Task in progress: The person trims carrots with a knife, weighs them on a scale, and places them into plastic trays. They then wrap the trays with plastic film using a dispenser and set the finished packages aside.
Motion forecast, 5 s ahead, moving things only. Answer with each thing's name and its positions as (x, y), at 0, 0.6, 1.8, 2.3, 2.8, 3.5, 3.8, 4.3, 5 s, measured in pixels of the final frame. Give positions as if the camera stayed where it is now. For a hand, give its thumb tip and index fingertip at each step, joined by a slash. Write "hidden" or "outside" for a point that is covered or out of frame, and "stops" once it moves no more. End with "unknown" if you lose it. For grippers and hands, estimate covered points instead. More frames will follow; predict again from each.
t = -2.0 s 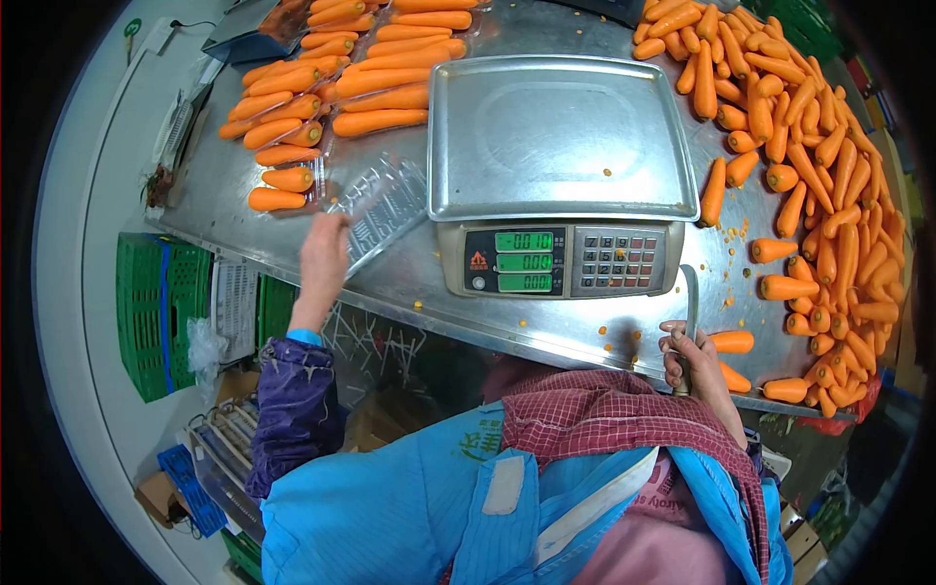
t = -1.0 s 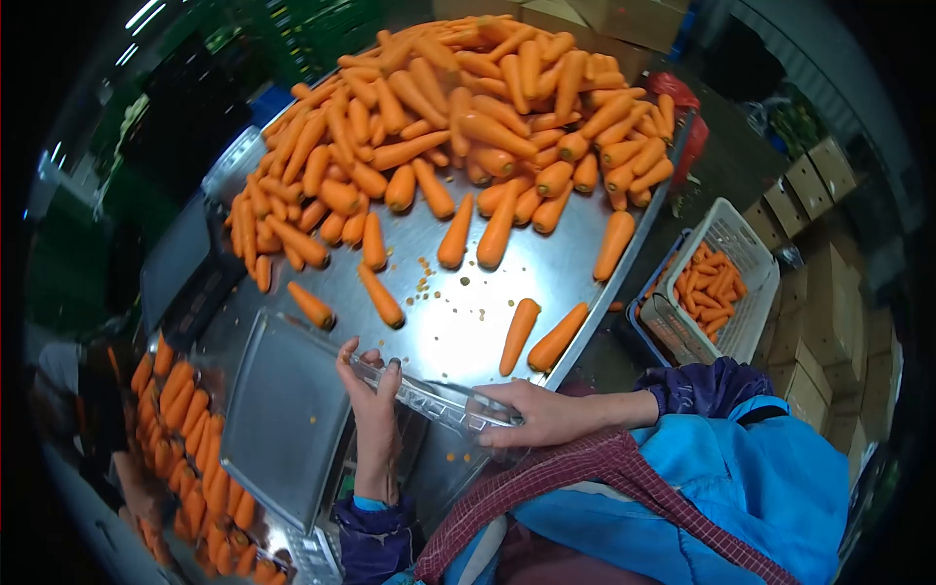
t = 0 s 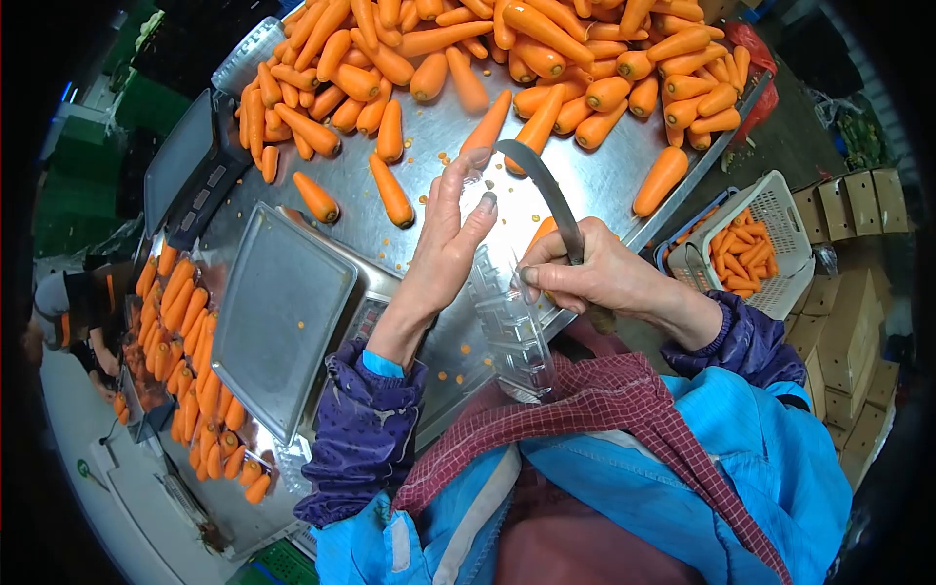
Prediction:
curved knife: (563, 219) (560, 231) (475, 269) (460, 272) (452, 221) (458, 200) (457, 190) (452, 181) (360, 286)
clear plastic tray: (505, 300) (506, 305) (453, 326) (441, 332) (452, 329) (460, 319) (460, 312) (457, 306) (373, 329)
clear plastic tray: (502, 300) (504, 303) (460, 320) (449, 325) (457, 323) (465, 315) (466, 309) (463, 303) (369, 317)
left hand: (497, 204)/(481, 154) (510, 238)/(476, 167) (434, 302)/(388, 204) (408, 314)/(373, 214) (420, 308)/(386, 213) (431, 293)/(397, 202) (433, 282)/(400, 195) (428, 274)/(395, 187) (323, 329)/(289, 301)
right hand: (529, 273)/(526, 286) (534, 284)/(533, 301) (456, 330)/(452, 328) (436, 337)/(438, 341) (410, 282)/(429, 279) (426, 267)/(435, 266) (429, 258)/(436, 256) (433, 248)/(433, 248) (363, 361)/(357, 326)

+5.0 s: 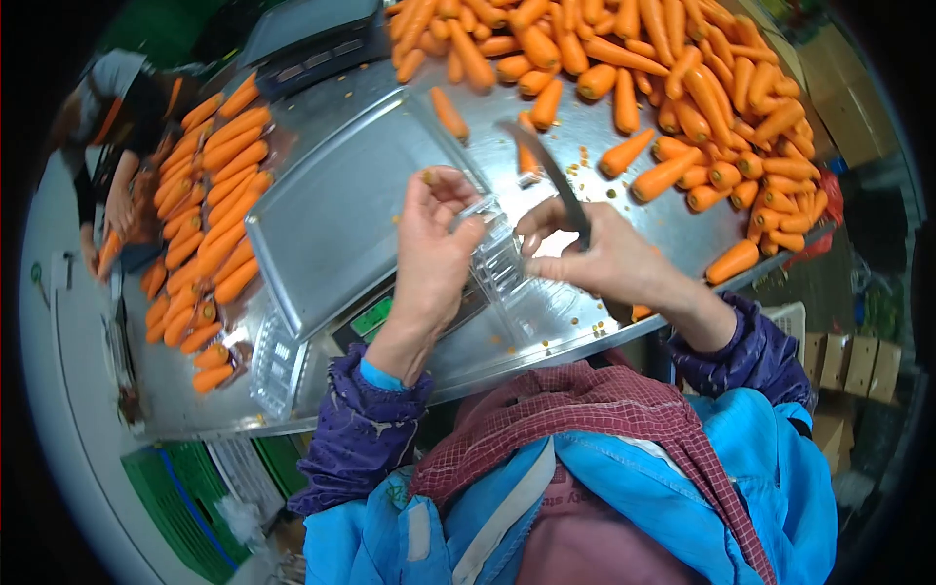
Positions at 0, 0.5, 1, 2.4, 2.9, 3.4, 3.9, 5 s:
curved knife: (570, 202) (397, 314) (360, 235) (626, 59) (625, 58) (662, 86) (666, 151) (677, 144)
clear plastic tray: (500, 256) (405, 272) (360, 224) (375, 202) stops
clear plastic tray: (486, 246) (357, 277) (278, 368) stops
carrot: hidden hidden hidden (618, 47) (622, 51) (623, 95) (626, 142) (649, 165)
left hand: (481, 224)/(459, 177) (314, 335)/(291, 305) (261, 412)/(243, 411) (591, 206)/(591, 205) (585, 232)/(586, 236) (590, 175)/(588, 166) (657, 166)/(616, 112) (659, 196)/(656, 138)
right hand: (532, 272)/(530, 238) (363, 332)/(377, 310) (324, 269)/(324, 264) (623, 53)/(623, 49) (620, 50)/(619, 52) (647, 124)/(632, 92) (647, 188)/(632, 143) (670, 134)/(644, 163)

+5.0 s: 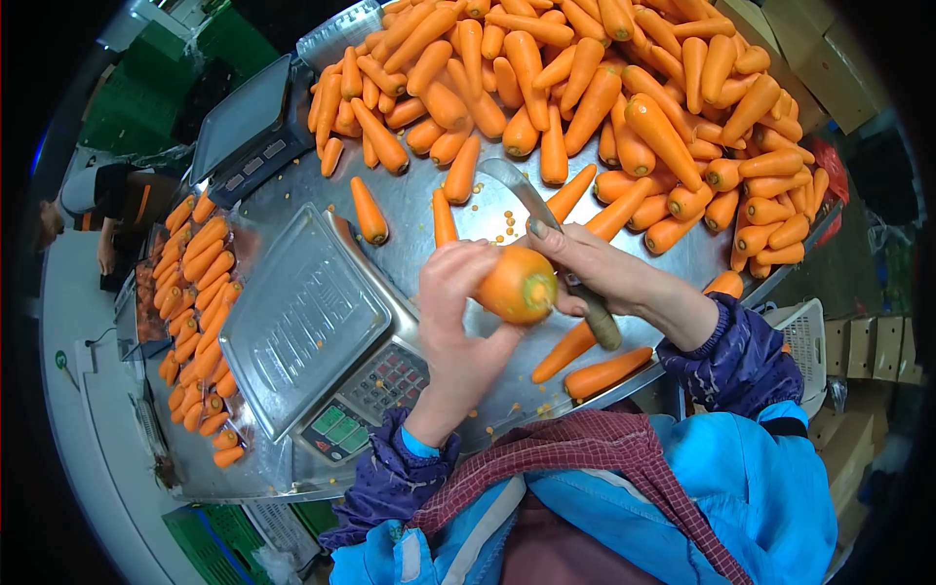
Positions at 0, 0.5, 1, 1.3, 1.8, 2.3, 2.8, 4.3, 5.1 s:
curved knife: (553, 234) (549, 244) (558, 258) (563, 256) (541, 280) (607, 240) (590, 215) (574, 253) (598, 211)
carrot: (507, 281) (493, 264) (509, 278) (500, 261) (489, 304) (494, 309) (293, 298) (292, 324) (292, 324)
carrot: (526, 76) (526, 76) (526, 76) (526, 76) (526, 76) (526, 76) (526, 76) (499, 274) (467, 291)
left hand: (536, 309)/(499, 253) (520, 322)/(494, 247) (509, 355)/(514, 256) (469, 323)/(456, 256) (506, 341)/(484, 283) (509, 345)/(492, 287) (295, 337)/(278, 285) (513, 302)/(493, 242) (406, 270)/(442, 248)
right hand: (529, 233)/(516, 267) (509, 237)/(508, 267) (522, 251)/(526, 279) (518, 292)/(511, 240) (546, 273)/(532, 244) (582, 245)/(565, 220) (568, 230)/(565, 229) (571, 255)/(549, 227) (568, 233)/(554, 230)

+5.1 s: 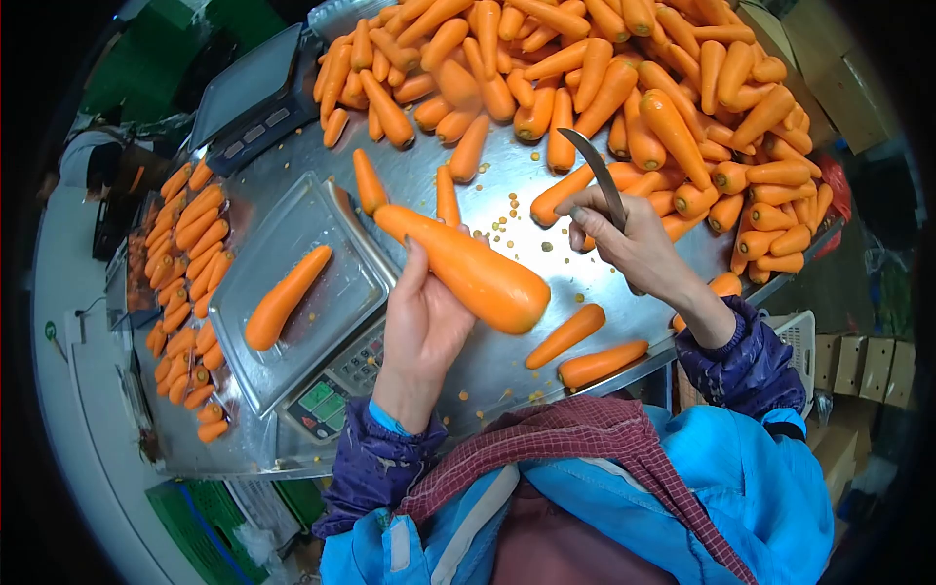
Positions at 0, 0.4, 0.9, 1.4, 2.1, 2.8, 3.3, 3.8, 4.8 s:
curved knife: (611, 197) (559, 246) (468, 255) (314, 251) (478, 211) (446, 219) (467, 213) (463, 224) (679, 218)
clear plastic tray: (292, 300) (292, 300) (292, 300) (292, 300) (298, 307) (224, 293) (194, 279) stops
clear plastic tray: (257, 436) (257, 436) (257, 436) (257, 436) (257, 436) (257, 436) (257, 436) (248, 411) (265, 311)
carrot: (285, 297) (285, 297) (285, 297) (285, 297) (285, 286) (210, 281) (189, 270) (184, 277) hidden
carrot: (468, 271) (444, 263) (388, 287) (307, 302) (309, 292) (230, 289) (195, 278) stops
left hand: (411, 242)/(449, 222) (363, 258)/(406, 229) (316, 323)/(339, 290) (266, 383)/(267, 362) (308, 338)/(270, 254) (229, 317)/(200, 260) (204, 298)/(187, 260) (259, 423)/(247, 413) (254, 363)/(241, 354)
right hand: (580, 217)/(564, 213) (509, 285)/(505, 242) (420, 290)/(424, 254) (331, 293)/(308, 257) (442, 237)/(445, 222) (420, 241)/(427, 227) (444, 230)/(450, 220) (432, 249)/(446, 241) (644, 211)/(647, 194)

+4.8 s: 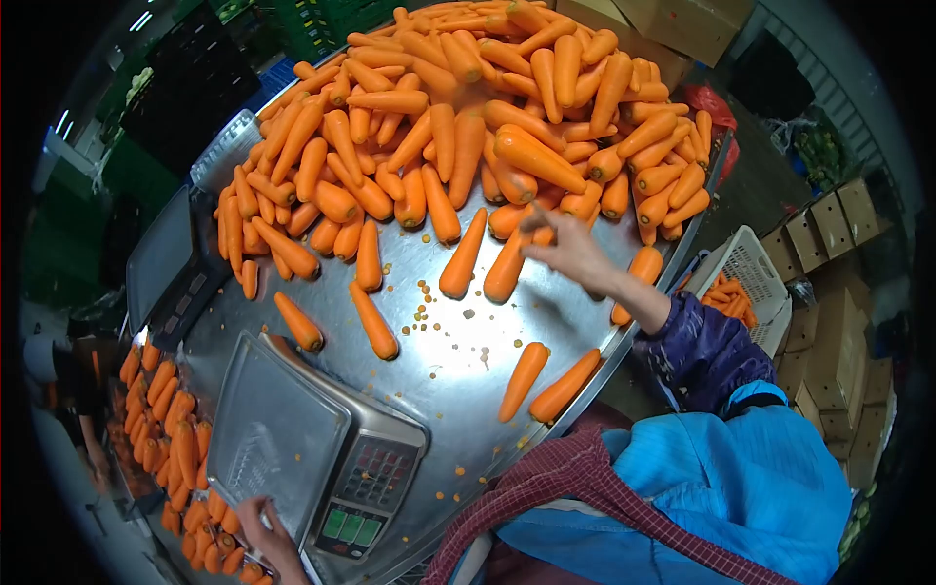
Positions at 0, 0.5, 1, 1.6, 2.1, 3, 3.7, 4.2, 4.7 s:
curved knife: (563, 234) (581, 186) (556, 265) (572, 184) (581, 258) (484, 289) (536, 262) (507, 316) (511, 327)
shiny curved carrot: (538, 158) (526, 181) (496, 341) (421, 355) (446, 344) (465, 363) (388, 374) (393, 385) (452, 414)
large carrot: (507, 174) (507, 174) (507, 174) (521, 174) (506, 235) (445, 327) (428, 339) (411, 337) (427, 366)
left hand: (267, 513)/(253, 508) (375, 417)/(368, 399) (493, 358)/(487, 314) (428, 344)/(434, 338) (436, 329)/(466, 282) (484, 383)/(427, 317) (348, 348)/(395, 307) (351, 381)/(381, 320) (437, 428)/(397, 365)
right hand: (530, 246)/(527, 229) (553, 185)/(551, 198) (535, 283)/(539, 300) (542, 176)/(546, 188) (579, 246)/(537, 269) (503, 281)/(477, 263) (511, 299)/(501, 294) (483, 375)/(459, 303) (491, 320)/(479, 349)

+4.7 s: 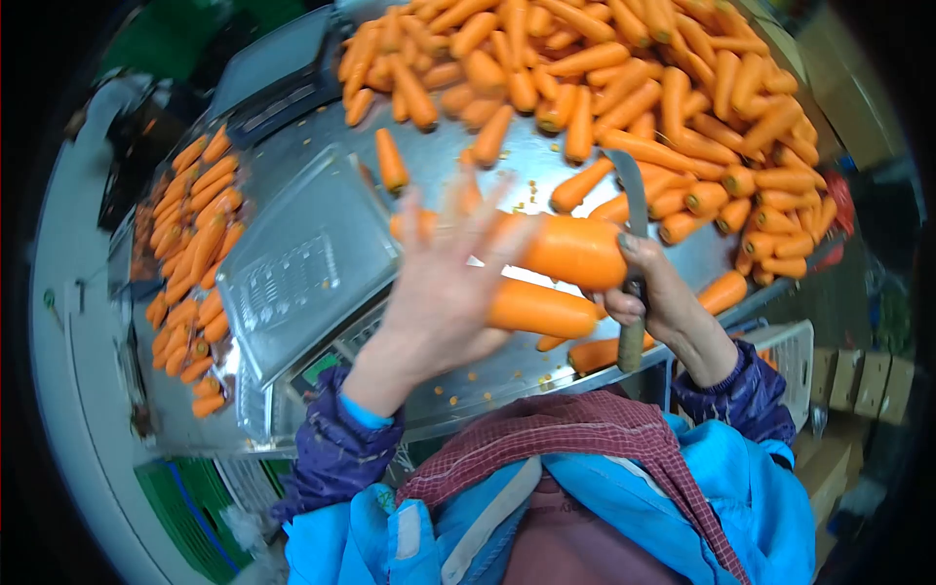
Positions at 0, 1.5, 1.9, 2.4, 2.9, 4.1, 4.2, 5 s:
curved knife: (636, 249) (479, 286) (468, 286) (448, 272) (448, 268) (556, 292) (564, 289) (669, 141)
clear plastic tray: (285, 278) (285, 278) (289, 270) (221, 258) (213, 293) hidden hidden hidden
clear plastic tray: (253, 405) (253, 405) (253, 405) (253, 405) (253, 405) (247, 392) (247, 393) (323, 254)
shiny curved carrot: (526, 306) (266, 305) (274, 289) (208, 273) (205, 301) hidden hidden hidden
large carrot: (534, 244) (261, 281) (262, 263) (198, 249) (201, 280) hidden hidden hidden
long carrot: (651, 152) (651, 152) (651, 152) (651, 152) (651, 152) (651, 152) (651, 152) (642, 128)
left hand: (509, 309)/(523, 217) (261, 331)/(228, 259) (281, 317)/(265, 234) (219, 290)/(197, 232) (210, 319)/(193, 274) (261, 412)/(263, 410) (258, 411)/(258, 409) (301, 308)/(290, 281)
right hand: (626, 230)/(591, 255) (446, 287)/(451, 289) (438, 288)/(441, 287) (418, 273)/(427, 276) (427, 268)/(429, 270) (526, 308)/(519, 305) (536, 305)/(529, 304) (627, 141)/(635, 122)

